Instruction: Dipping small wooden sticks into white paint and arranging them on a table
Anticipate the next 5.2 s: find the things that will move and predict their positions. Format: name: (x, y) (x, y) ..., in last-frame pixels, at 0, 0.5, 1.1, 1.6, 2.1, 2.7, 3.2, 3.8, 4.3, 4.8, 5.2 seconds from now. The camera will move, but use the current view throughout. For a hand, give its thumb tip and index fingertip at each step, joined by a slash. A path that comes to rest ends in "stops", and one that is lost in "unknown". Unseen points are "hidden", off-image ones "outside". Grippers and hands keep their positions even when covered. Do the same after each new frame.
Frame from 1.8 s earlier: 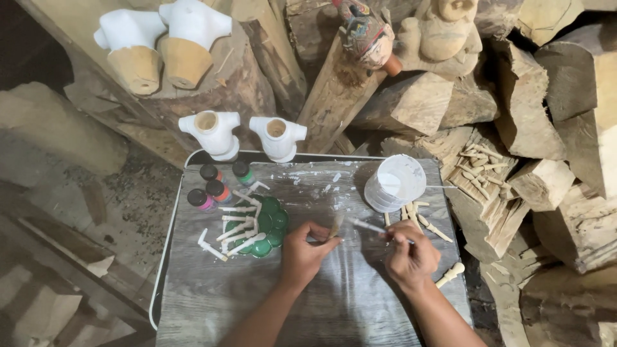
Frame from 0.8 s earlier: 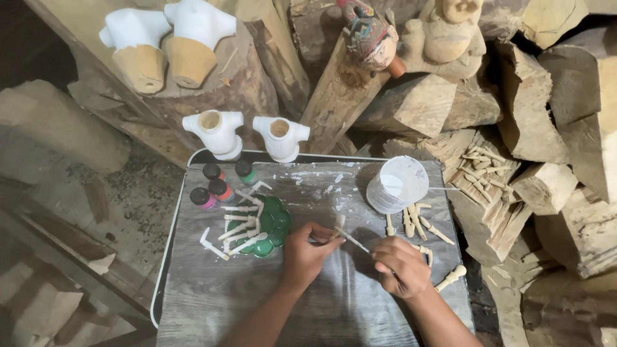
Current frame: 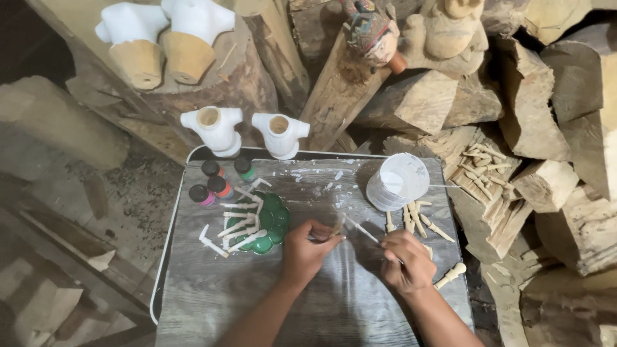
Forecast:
thin paintbrush: (370, 236) (373, 235) (376, 232) (376, 228) (375, 228) (378, 226) (373, 231) (376, 230) (371, 235) (366, 238) (371, 235)
left hand: (343, 239)/(329, 236) (343, 239)/(331, 235) (340, 236)/(331, 232) (339, 237)/(334, 231) (336, 233)/(335, 227) (332, 230)/(334, 225) (330, 229)/(334, 224) (323, 227)/(333, 225) (320, 227)/(332, 231) (321, 228)/(331, 227) (321, 227)/(331, 226)
right hand: (388, 256)/(383, 251) (393, 252)/(386, 248) (401, 250)/(394, 245) (403, 246)/(394, 243) (401, 245)/(393, 240) (404, 242)/(396, 239) (399, 249)/(392, 244) (404, 248)/(396, 243) (399, 250)/(391, 247) (393, 252)/(387, 249) (395, 251)/(390, 244)

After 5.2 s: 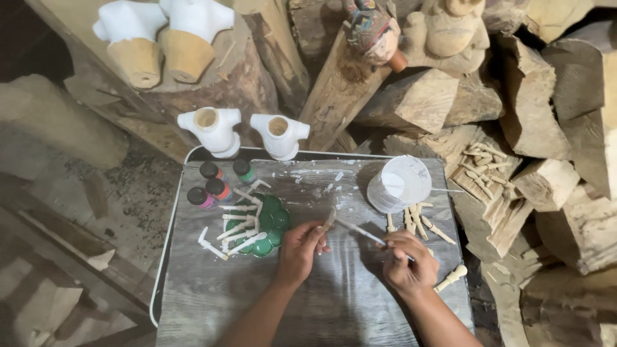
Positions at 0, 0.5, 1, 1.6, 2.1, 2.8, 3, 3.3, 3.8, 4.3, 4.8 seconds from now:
thin paintbrush: (371, 237) (374, 233) (371, 237) (379, 226) (371, 237) (380, 226) (370, 237) (368, 239) (368, 242) (375, 236) (366, 238)
left hand: (321, 228)/(331, 227) (318, 227)/(333, 230) (313, 227)/(330, 238) (313, 228)/(327, 242) (311, 227)/(326, 243) (311, 227)/(325, 241) (313, 227)/(328, 234) (315, 228)/(325, 230) stops
right hand: (396, 254)/(391, 247) (403, 251)/(395, 246) (401, 251)/(392, 245) (414, 233)/(404, 231) (405, 243)/(395, 242) (411, 241)/(401, 238) (402, 247)/(393, 241) (399, 251)/(390, 245) (398, 257)/(391, 251) (400, 259)/(393, 251) (387, 259)/(382, 253)

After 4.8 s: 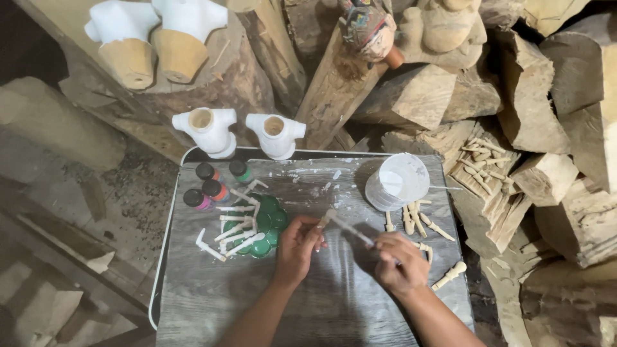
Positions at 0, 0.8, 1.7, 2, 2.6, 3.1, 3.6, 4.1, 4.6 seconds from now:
thin paintbrush: (364, 238) (361, 244) (378, 229) (380, 226) (375, 224) (381, 227) (380, 219) (443, 212) (414, 195)
right hand: (386, 259)/(381, 252) (391, 265)/(386, 258) (417, 241)/(405, 238) (417, 231)/(407, 231) (417, 224)/(406, 227) (416, 235)/(406, 234) (414, 235)/(405, 232) (480, 241)/(471, 232) (419, 187)/(416, 190)

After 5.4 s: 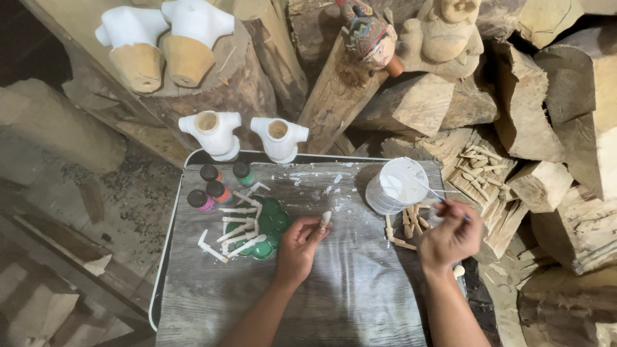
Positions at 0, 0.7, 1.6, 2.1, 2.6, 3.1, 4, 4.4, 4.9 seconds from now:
thin paintbrush: (437, 196) (373, 224) (368, 222) (374, 216) (372, 217) (370, 222) (366, 235) (364, 236) (362, 238)
left hand: (326, 229)/(324, 216) (331, 229)/(325, 218) (328, 227)/(327, 216) (325, 227)/(327, 219) (320, 226)/(326, 217) (323, 229)/(326, 219) (328, 229)/(320, 227) stops
right hand: (462, 207)/(448, 202) (424, 231)/(401, 230) (414, 221)/(395, 223) (419, 214)/(400, 216) (414, 214)/(396, 216) (408, 229)/(397, 229) (403, 247)/(391, 243) (398, 250)/(387, 243) (396, 254)/(382, 245)

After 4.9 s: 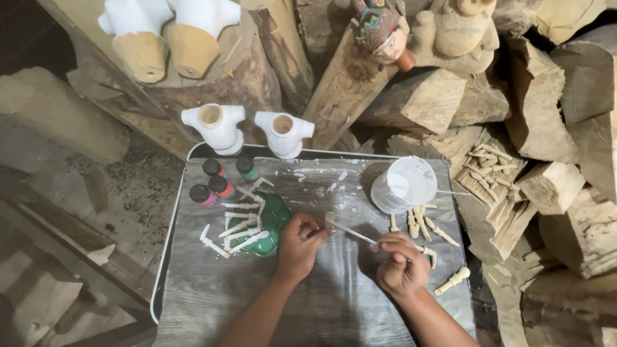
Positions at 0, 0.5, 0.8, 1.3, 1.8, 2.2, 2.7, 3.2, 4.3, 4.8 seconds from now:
thin paintbrush: (366, 239) (375, 231) (381, 227) (373, 229) (381, 228) (441, 197) (435, 196) (444, 202) (376, 225) (375, 226)
left hand: (331, 230)/(320, 229) (330, 229)/(318, 228) (328, 229)/(320, 228) (327, 226)/(318, 228) (326, 227)/(318, 226) (331, 226)/(322, 221) (333, 229)/(329, 222) (333, 229)/(325, 214) (337, 233)/(329, 225) (336, 233)/(324, 225)
right hand: (401, 257)/(387, 247) (407, 250)/(395, 241) (411, 239)/(399, 235) (413, 239)/(396, 236) (429, 254)/(418, 243) (471, 209)/(456, 206) (460, 204)/(444, 200) (497, 234)/(474, 223) (403, 241)/(397, 234) (401, 241)/(394, 237)

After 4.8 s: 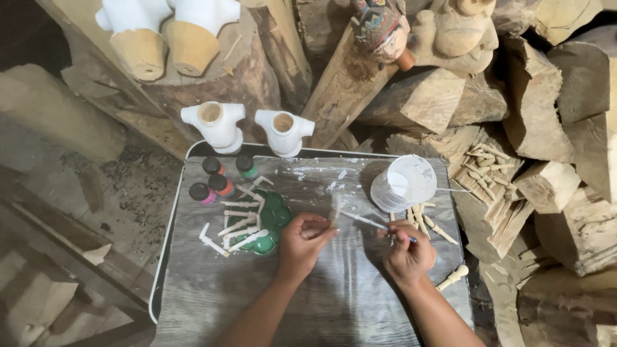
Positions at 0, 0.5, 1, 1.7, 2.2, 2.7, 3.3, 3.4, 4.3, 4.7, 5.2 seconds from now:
thin paintbrush: (376, 225) (371, 232) (375, 226) (374, 228) (366, 234) (371, 234) (372, 228) (366, 238) (368, 237) (362, 236) (371, 231)
right hand: (402, 239)/(396, 235) (402, 245)/(394, 239) (399, 243)/(392, 237) (400, 248)/(393, 240) (392, 251)/(386, 244) (398, 253)/(389, 244) (398, 249)/(391, 242) (396, 255)/(388, 247) (394, 254)/(387, 244) (386, 253)/(381, 245) (395, 251)/(388, 243)

